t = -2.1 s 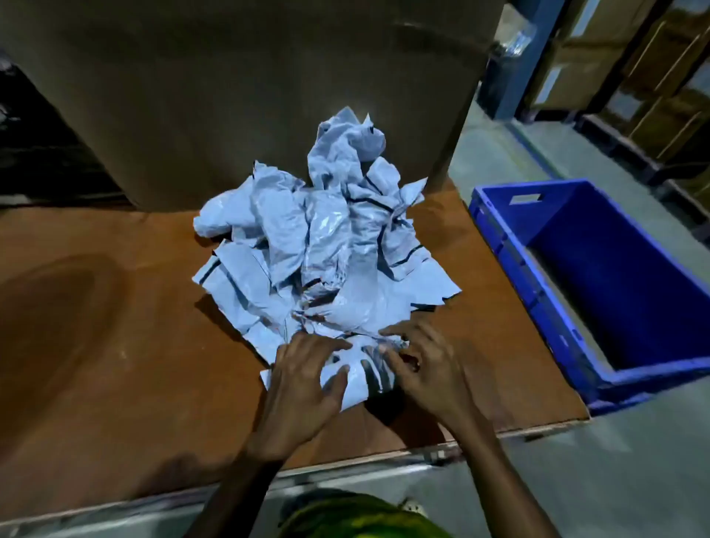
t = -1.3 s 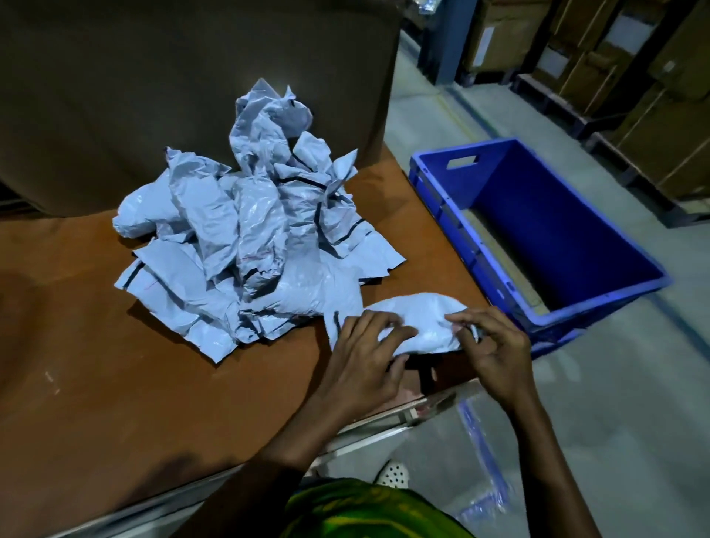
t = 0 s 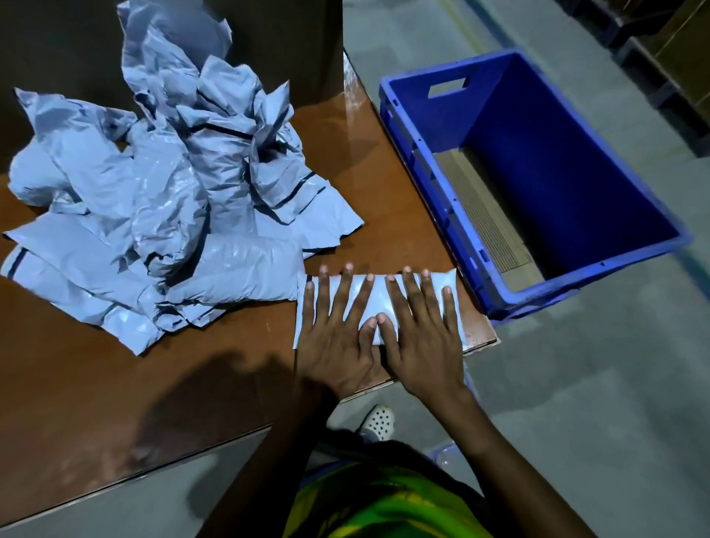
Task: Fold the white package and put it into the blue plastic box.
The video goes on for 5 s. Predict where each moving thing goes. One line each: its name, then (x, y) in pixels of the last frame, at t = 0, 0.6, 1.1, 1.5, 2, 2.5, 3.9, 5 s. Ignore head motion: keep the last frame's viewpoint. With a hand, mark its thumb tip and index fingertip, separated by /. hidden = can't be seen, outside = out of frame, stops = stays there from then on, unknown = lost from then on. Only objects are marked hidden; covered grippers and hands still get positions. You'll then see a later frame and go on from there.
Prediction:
white plastic mailer package: (377, 311) (377, 311) (380, 310) (379, 310) (381, 311) (382, 308) (380, 295) (381, 299)
left hand: (366, 314)/(363, 276) (372, 320)/(363, 278) (328, 338)/(321, 308) (327, 344)/(321, 314) (378, 309)/(368, 265) (381, 310)/(374, 272) (366, 303)/(358, 264) (360, 304)/(354, 268)
right hand: (390, 313)/(401, 276) (386, 317)/(396, 277) (354, 310)/(350, 277) (337, 311)/(331, 276) (398, 304)/(399, 268) (399, 304)/(398, 269) (381, 294)/(386, 260) (382, 294)/(387, 260)

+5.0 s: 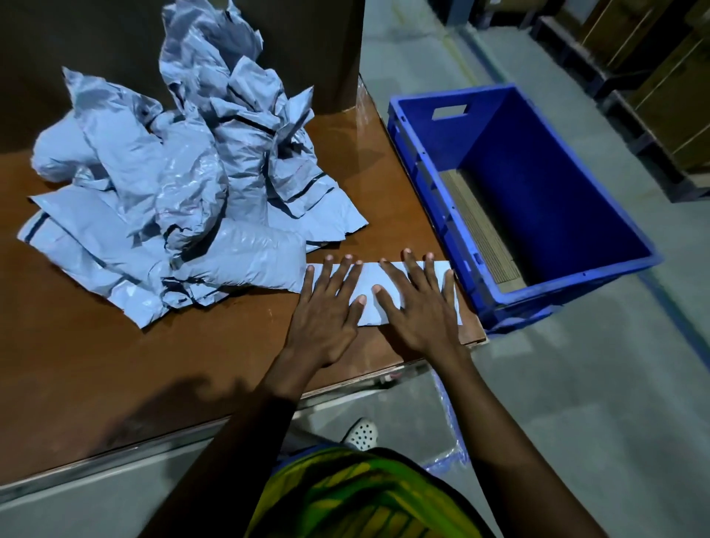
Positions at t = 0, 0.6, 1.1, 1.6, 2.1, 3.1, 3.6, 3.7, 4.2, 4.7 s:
left hand: (360, 295)/(356, 262) (335, 303)/(326, 270) (371, 296)/(367, 261) (372, 309)/(367, 273) (351, 316)/(354, 301) (366, 299)/(359, 265) (366, 298)/(359, 262) (365, 299)/(358, 263) (362, 320)/(362, 305) (326, 299)/(337, 289)
right hand: (382, 287)/(388, 258) (361, 288)/(363, 262) (392, 290)/(399, 260) (398, 306)/(407, 272) (422, 315)/(421, 304) (382, 296)/(384, 264) (388, 295)/(383, 263) (388, 295)/(383, 263) (393, 332)/(408, 304) (397, 300)/(397, 286)

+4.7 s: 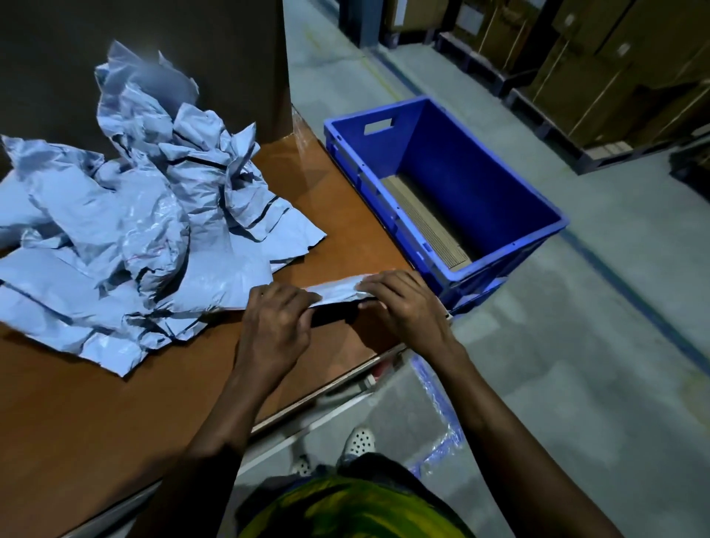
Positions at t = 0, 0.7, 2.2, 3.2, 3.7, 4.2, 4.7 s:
white plastic mailer package: (338, 292) (497, 177) (479, 257) (475, 262) stops
white plastic mailer package: (216, 280) (216, 280) (216, 280) (251, 297) (243, 292) (319, 290) (320, 295)
left hand: (303, 308)/(312, 297) (447, 195)/(446, 192) (457, 255)/(457, 255) (240, 278)/(256, 265) (228, 304)/(238, 288) (291, 297)/(291, 282) (310, 299)/(300, 264)
right hand: (367, 296)/(364, 283) (524, 175)/(521, 172) (481, 240)/(472, 242) (279, 283)/(276, 260) (279, 302)/(274, 292) (363, 295)/(351, 280) (325, 289)/(329, 261)

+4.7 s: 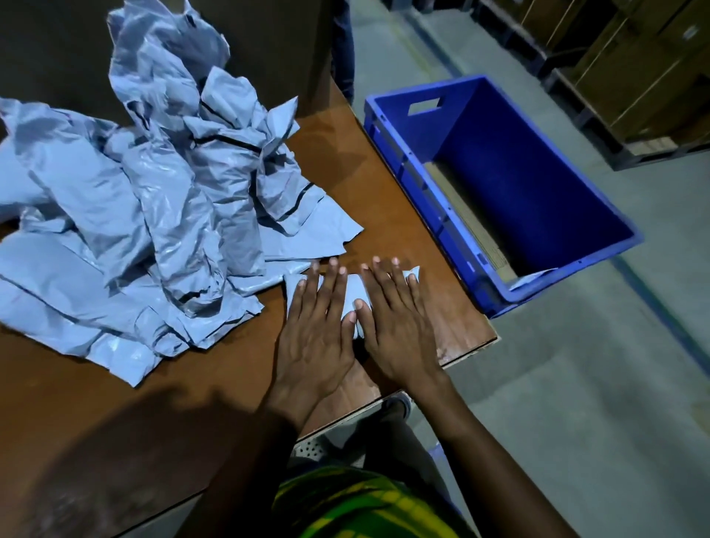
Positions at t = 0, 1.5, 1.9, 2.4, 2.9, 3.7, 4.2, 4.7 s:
white plastic mailer package: (354, 302) (350, 294) (352, 293) (354, 294) (352, 294) (349, 299) (345, 287) (354, 277)
left hand: (347, 311)/(338, 269) (314, 335)/(330, 318) (314, 352)/(330, 323) (315, 362)/(324, 325) (311, 348)/(326, 320) (342, 295)/(337, 258) (338, 302)/(326, 270) (324, 330)/(324, 321)
right hand: (364, 300)/(369, 266) (385, 320)/(383, 310) (359, 302)/(355, 293) (347, 298)/(344, 290) (324, 292)/(303, 285) (368, 288)/(368, 255) (379, 295)/(392, 263) (404, 310)/(397, 282)

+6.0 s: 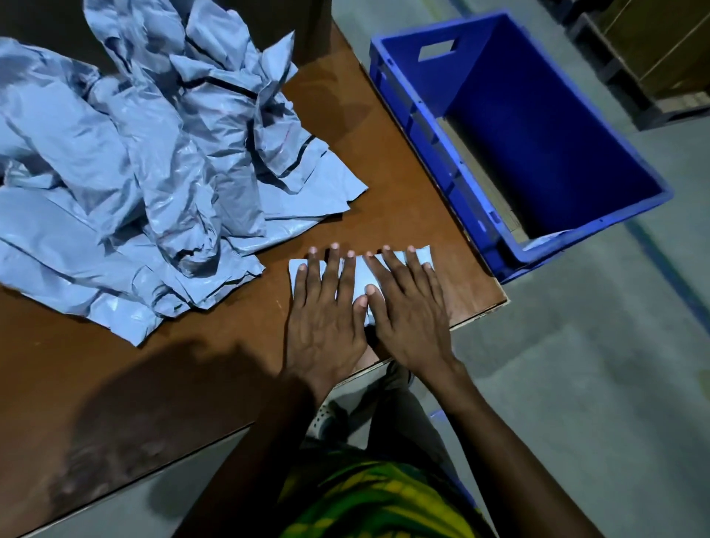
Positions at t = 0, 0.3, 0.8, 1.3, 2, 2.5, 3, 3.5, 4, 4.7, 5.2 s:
white plastic mailer package: (363, 288) (364, 287) (367, 285) (365, 284) (363, 286) (362, 285) (364, 289) (364, 285) (369, 274) stops
left hand: (357, 294)/(346, 254) (360, 295)/(348, 251) (361, 294)/(346, 251) (347, 333)/(358, 302) (342, 333)/(355, 305) (351, 291)/(344, 249) (352, 301)/(346, 256) (357, 298)/(349, 255) (351, 298)/(330, 236) (355, 268)/(339, 227) (353, 269)/(347, 238)
right hand: (376, 286)/(376, 253) (376, 288)/(375, 253) (404, 314)/(400, 301) (402, 307)/(397, 297) (367, 267)/(371, 267) (369, 276)/(367, 266) (369, 291)/(372, 255) (368, 290)/(368, 251) (391, 284)/(390, 228) (375, 262)/(370, 234) (375, 261)/(369, 236)

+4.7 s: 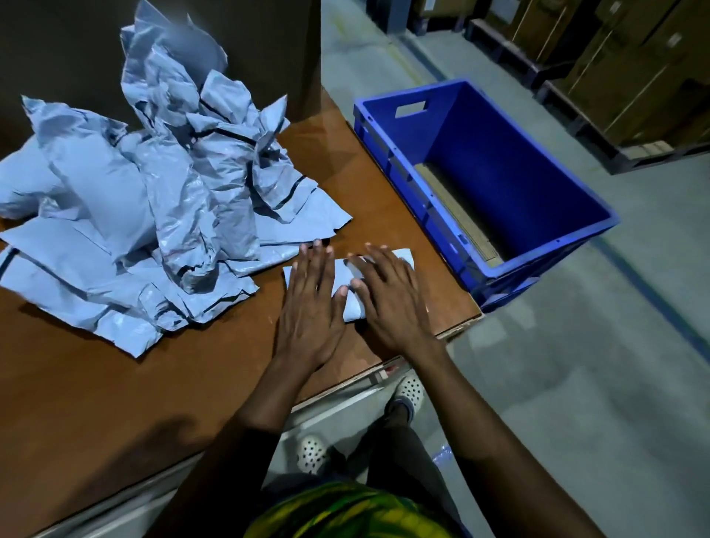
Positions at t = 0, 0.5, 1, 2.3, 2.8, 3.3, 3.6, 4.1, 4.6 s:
white plastic mailer package: (351, 288) (350, 291) (348, 287) (349, 288) (346, 285) (348, 290) (346, 286) (387, 220) (534, 190)
left hand: (340, 285)/(326, 249) (340, 288)/(334, 261) (339, 288)/(334, 263) (334, 287)/(330, 253) (343, 298)/(343, 261) (333, 311)/(334, 290) (317, 329)/(322, 290) (342, 239)/(349, 221) (503, 199)/(504, 188)
right hand: (359, 280)/(355, 256) (359, 280)/(354, 260) (359, 279)/(355, 259) (370, 287)/(376, 260) (365, 317)/(377, 281) (381, 319)/(382, 286) (389, 313)/(377, 292) (437, 222)/(431, 203) (570, 197)/(564, 180)

